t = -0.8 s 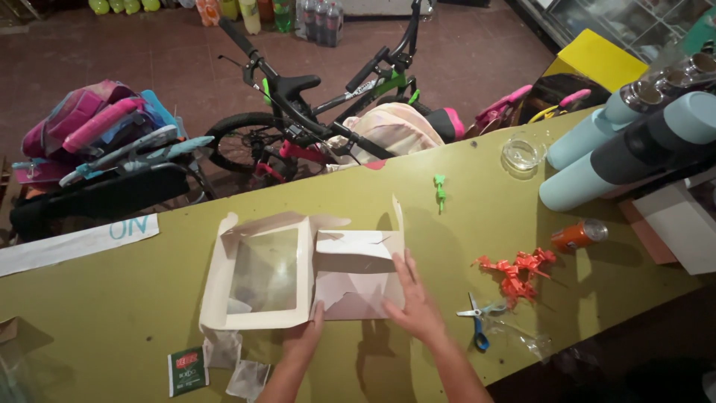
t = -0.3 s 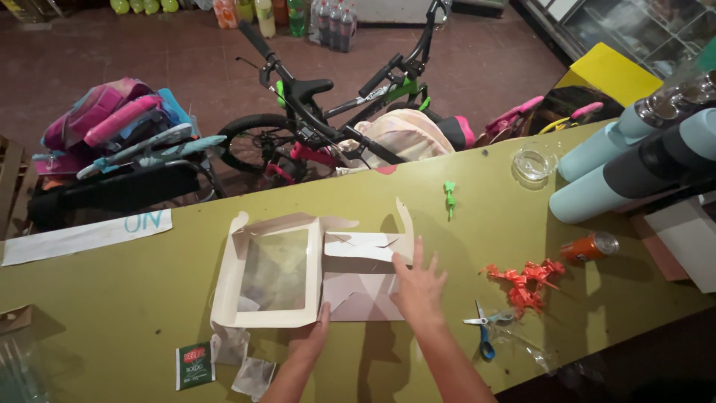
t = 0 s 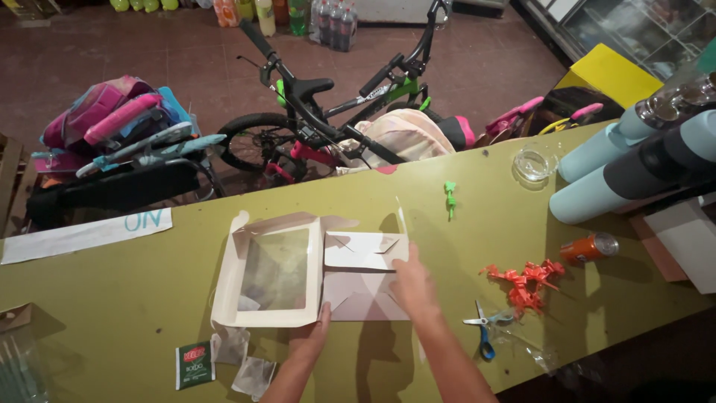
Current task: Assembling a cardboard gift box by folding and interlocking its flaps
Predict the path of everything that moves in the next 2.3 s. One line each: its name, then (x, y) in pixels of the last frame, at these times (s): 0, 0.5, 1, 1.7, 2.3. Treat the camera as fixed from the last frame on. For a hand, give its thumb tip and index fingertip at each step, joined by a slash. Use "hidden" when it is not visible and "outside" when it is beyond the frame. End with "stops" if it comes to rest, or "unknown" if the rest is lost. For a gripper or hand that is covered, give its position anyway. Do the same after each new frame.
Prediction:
left hand: (293, 317)/(301, 303) (332, 312)/(315, 296) (339, 320)/(317, 305) (366, 311)/(389, 265) (388, 297)/(378, 268)
right hand: (401, 282)/(398, 278) (403, 274)/(399, 275) (399, 277)/(389, 261) (400, 272)/(397, 249) (435, 273)/(457, 249)

